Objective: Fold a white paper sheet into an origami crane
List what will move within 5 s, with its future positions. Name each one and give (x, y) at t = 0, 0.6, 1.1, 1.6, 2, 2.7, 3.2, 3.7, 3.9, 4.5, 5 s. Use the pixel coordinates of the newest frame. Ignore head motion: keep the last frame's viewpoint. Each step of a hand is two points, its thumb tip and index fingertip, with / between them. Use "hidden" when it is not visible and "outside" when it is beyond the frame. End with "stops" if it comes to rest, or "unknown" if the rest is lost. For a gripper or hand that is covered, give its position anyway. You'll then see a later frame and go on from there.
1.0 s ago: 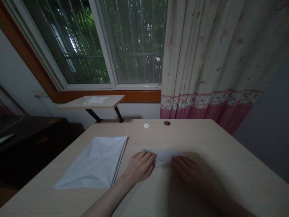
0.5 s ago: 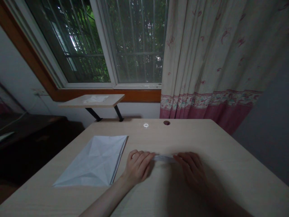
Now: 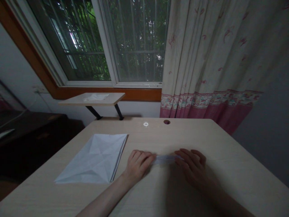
white folded origami paper: (165, 159) (167, 167) (167, 166) (167, 165) (166, 165) (169, 155) (166, 153) stops
left hand: (149, 161)/(155, 157) (155, 163)/(156, 162) (157, 169)/(158, 162) (156, 167)/(161, 158) (155, 167)/(162, 156) (152, 162)/(158, 152) (150, 159)/(155, 150) (151, 158)/(157, 149) (151, 158)/(158, 150) (154, 156)/(157, 148) (151, 154)/(151, 144)
right hand: (181, 161)/(176, 162) (182, 156)/(177, 163) (181, 158)/(176, 162) (178, 159)/(175, 162) (174, 164)/(171, 156) (185, 157)/(180, 145) (182, 152)/(182, 148) (181, 148)/(181, 149) (178, 150)/(180, 150) (179, 151)/(180, 149) (180, 149)/(181, 148)

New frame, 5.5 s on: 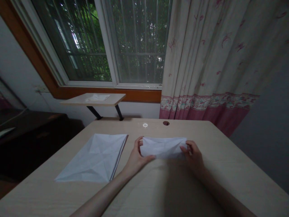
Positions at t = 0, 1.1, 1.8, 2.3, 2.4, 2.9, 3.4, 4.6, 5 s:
white folded origami paper: (163, 148) (162, 153) (161, 153) (163, 155) (163, 154) (164, 155) (165, 153) (162, 149) (159, 150)
left hand: (153, 155)/(143, 138) (149, 153)/(144, 141) (151, 149)/(151, 140) (152, 154)/(159, 145) (152, 155)/(159, 144) (152, 151)/(159, 146) (153, 147)/(157, 146) (158, 152)/(150, 143) (139, 154)/(150, 143)
right hand: (182, 146)/(184, 145) (179, 153)/(178, 151) (179, 156)/(176, 151) stops

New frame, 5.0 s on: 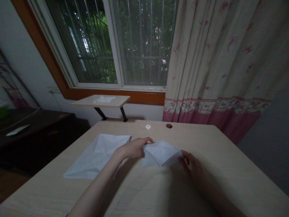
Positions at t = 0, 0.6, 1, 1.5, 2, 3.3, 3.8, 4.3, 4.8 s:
white folded origami paper: (162, 153) (161, 154) (160, 154) (161, 153) (164, 152) (165, 166) (166, 163) (170, 159) (165, 157)
left hand: (142, 156)/(153, 145) (153, 148)/(155, 141) (152, 152)/(148, 140) (155, 155)/(148, 142) (156, 156)/(152, 145) (158, 162)/(159, 151) (159, 160)/(155, 145) (157, 158)/(157, 155) (152, 151)/(151, 154)
right hand: (182, 160)/(180, 154) (175, 158)/(177, 142) (173, 156)/(171, 156) (173, 160)/(174, 149) (175, 157)/(176, 154) (179, 164)/(172, 152) (176, 160)/(173, 149) (180, 156)/(179, 146) (176, 159)/(174, 154)

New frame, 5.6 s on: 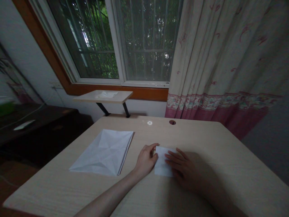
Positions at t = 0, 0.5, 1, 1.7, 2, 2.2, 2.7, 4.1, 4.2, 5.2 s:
white folded origami paper: (164, 162) (164, 157) (166, 158) (166, 158) (166, 158) (166, 158) (166, 158) (167, 157) stops
left hand: (155, 155)/(158, 145) (155, 159)/(162, 150) (156, 164)/(165, 153) (158, 169)/(167, 154) (159, 170)/(168, 154) (159, 169)/(168, 154) (159, 168)/(168, 153) (167, 170)/(165, 148) stops
right hand: (176, 170)/(164, 163) (172, 167)/(166, 157) (177, 165)/(169, 156) (176, 165)/(168, 155) (178, 166)/(168, 155) (178, 168)/(168, 155) (178, 168)/(169, 155) (179, 160)/(174, 151) (180, 158)/(175, 150) (180, 155)/(177, 153)

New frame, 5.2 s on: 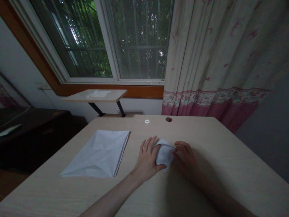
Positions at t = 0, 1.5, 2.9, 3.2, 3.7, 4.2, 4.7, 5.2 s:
left hand: (164, 167)/(161, 146) (163, 168)/(159, 142) (163, 166)/(160, 143) (163, 162)/(160, 142) (148, 144)/(151, 143) (153, 147)/(155, 148) (156, 150)/(158, 148) (156, 152)/(159, 146)
right hand: (177, 152)/(174, 149) (178, 151)/(174, 150) (171, 157)/(165, 148) (171, 157)/(165, 147) (171, 156)/(166, 145) (171, 157)/(167, 145) (170, 156)/(167, 146) (171, 156)/(166, 149)

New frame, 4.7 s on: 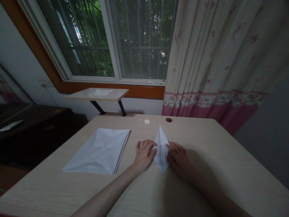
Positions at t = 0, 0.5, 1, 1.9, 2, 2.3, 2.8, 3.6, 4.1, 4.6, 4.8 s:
white folded origami paper: (162, 149) (161, 150) (162, 155) (162, 156) (162, 156) (162, 156) (161, 156) (161, 156) (161, 158) (162, 160) (162, 160)
left hand: (155, 149)/(158, 147) (156, 152)/(159, 146) (153, 150)/(157, 145) (157, 155)/(161, 152) (158, 155)/(162, 150) (161, 158)/(163, 151) (166, 173)/(164, 150) (154, 158)/(162, 148) (154, 159)/(161, 148) (154, 156)/(161, 149) (154, 153)/(160, 148)
right hand: (169, 156)/(166, 145) (170, 156)/(165, 148) (171, 156)/(169, 142) (171, 157)/(164, 150) (171, 157)/(164, 150) (170, 157)/(163, 151) (170, 158)/(164, 152) (163, 169)/(163, 153) (172, 159)/(163, 150) (171, 157)/(165, 153) (171, 156)/(165, 153)

